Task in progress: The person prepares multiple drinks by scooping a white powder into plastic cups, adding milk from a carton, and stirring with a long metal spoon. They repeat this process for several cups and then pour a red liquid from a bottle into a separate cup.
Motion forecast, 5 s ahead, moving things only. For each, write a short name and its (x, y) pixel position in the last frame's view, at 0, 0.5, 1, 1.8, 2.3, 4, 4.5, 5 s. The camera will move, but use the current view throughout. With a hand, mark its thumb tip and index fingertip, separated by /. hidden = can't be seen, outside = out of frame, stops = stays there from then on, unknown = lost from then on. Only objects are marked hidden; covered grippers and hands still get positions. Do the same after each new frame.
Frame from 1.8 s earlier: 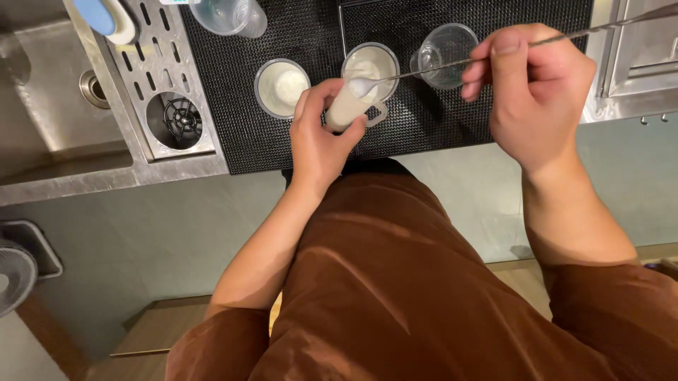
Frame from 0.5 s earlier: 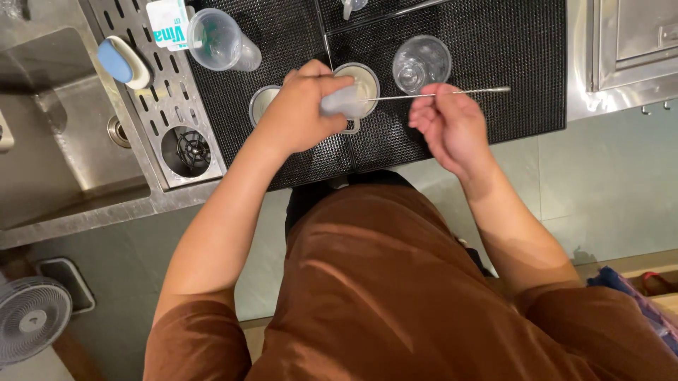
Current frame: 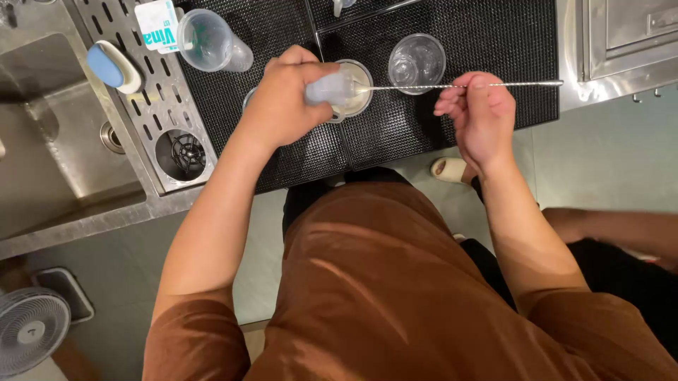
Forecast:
small clear measuring cup with handle: (328, 90) (329, 96) (296, 146) (226, 114) (228, 133) (195, 183) (342, 123) outside
long twisted metal bar spoon: (456, 86) (438, 83) (371, 72) (384, 91) (462, 116) (149, 130) stops
left hand: (327, 111)/(340, 68) (329, 117)/(329, 76) (298, 159)/(271, 133) (242, 121)/(213, 115) (245, 142)/(217, 131) (213, 193)/(174, 169) (365, 134)/(318, 101) (588, 28)/outside
right hand: (476, 78)/(457, 83) (430, 78)/(416, 86) (349, 82)/(363, 95) (380, 89)/(380, 97) (492, 109)/(473, 115) outside/(629, 3) unknown

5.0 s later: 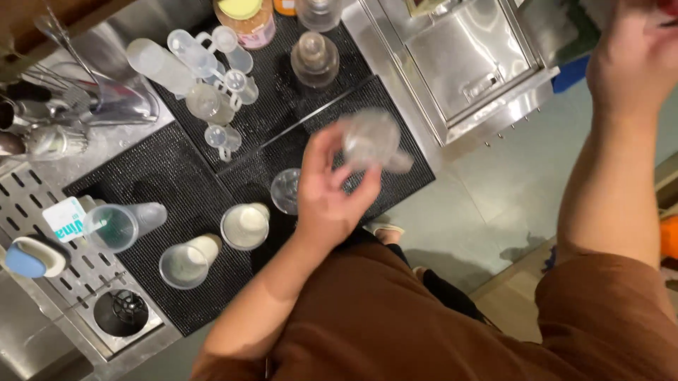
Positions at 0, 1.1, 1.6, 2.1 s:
small clear measuring cup with handle: (371, 141) (401, 124) (404, 130) (410, 140)
red milk carton: (662, 8) (561, 78) (565, 90) (571, 104)
left hand: (378, 173)/(350, 130) (398, 158)/(367, 108) (403, 165)/(371, 117) (408, 173)/(377, 126)
right hand: outside/(626, 12) (539, 82)/(561, 44) (563, 121)/(609, 65) (598, 161)/(617, 91)

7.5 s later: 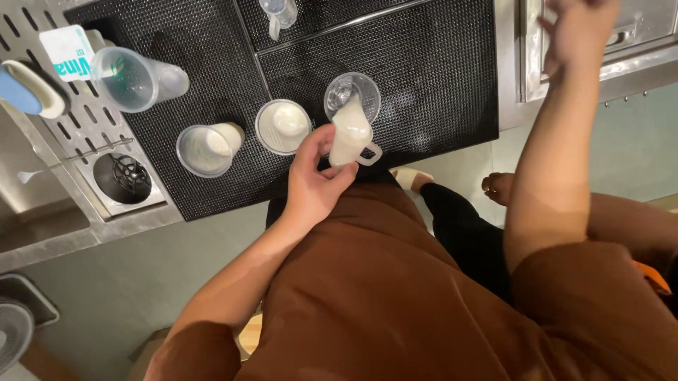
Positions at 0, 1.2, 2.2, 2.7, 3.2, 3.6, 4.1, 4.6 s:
small clear measuring cup with handle: (351, 135) (298, 215) outside outside outside outside (8, 234) (88, 245)
long twisted metal bar spoon: (76, 159) (76, 159) (71, 154) outside outside outside outside outside
left hand: (352, 165)/(338, 131) (300, 232)/(273, 189) outside outside outside outside (28, 247)/outside (97, 258)/(67, 235)

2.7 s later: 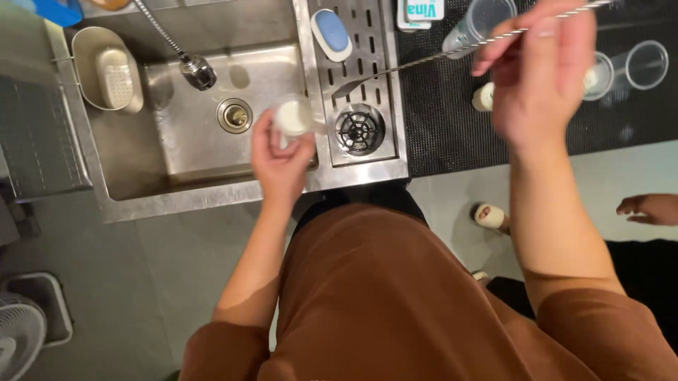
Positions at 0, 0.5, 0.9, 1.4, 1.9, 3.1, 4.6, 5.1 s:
small clear measuring cup with handle: (293, 119) (348, 91) (350, 98) (377, 116) (454, 135) (645, 104) (602, 66) (634, 63)
long twisted metal bar spoon: (471, 47) (400, 55) (370, 40) (470, 65) (623, 121) outside outside outside
left hand: (310, 138)/(276, 113) (352, 114)/(330, 82) (350, 122)/(334, 90) (373, 139)/(361, 106) (440, 156)/(445, 120) (628, 124)/(638, 88) (587, 74)/(566, 61) unknown
right hand: (533, 20)/(519, 27) (420, 36)/(421, 61) (389, 19)/(389, 44) (434, 74)/(454, 126) (567, 109)/(540, 142) outside outside outside

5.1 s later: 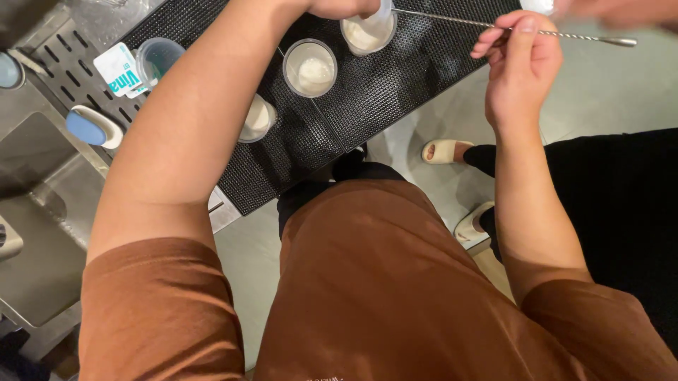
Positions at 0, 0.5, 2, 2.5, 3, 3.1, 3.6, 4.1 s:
small clear measuring cup with handle: (372, 18) (381, 14) (65, 265) (83, 291) (93, 257) (99, 247) (132, 208) (110, 209)
long twisted metal bar spoon: (503, 28) (492, 29) (254, 137) (209, 109) (149, 171) (147, 178) stops
right hand: (529, 20)/(502, 24) (514, 26)/(492, 25) (250, 141)/(237, 149) (200, 115)/(196, 120) (108, 238)/(116, 206) (108, 255)/(89, 216) (136, 206)/(141, 179) (126, 211)/(130, 188)

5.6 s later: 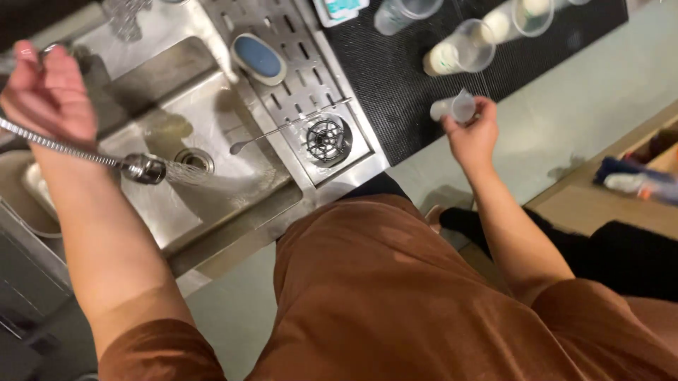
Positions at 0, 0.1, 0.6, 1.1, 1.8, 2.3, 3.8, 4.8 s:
small clear measuring cup with handle: (454, 108) (470, 102) (569, 83) outside outside outside outside hidden
white yogurt tub with teal lettering: (343, 7) (343, 7) (343, 7) (343, 7) (343, 7) (343, 7) hidden (405, 82)
chrome faucet lever: (38, 55) (40, 45) (64, 51) (64, 51) hidden hidden hidden hidden
left hand: (34, 62)/(28, 47) (12, 54)/(14, 39) (176, 222)/(161, 242) (397, 70)/(370, 42) outside outside outside (442, 111)/(403, 72)
right hand: (445, 118)/(471, 102) (459, 110)/(487, 98) (552, 89)/(588, 83) outside outside outside outside (483, 128)/(465, 113)

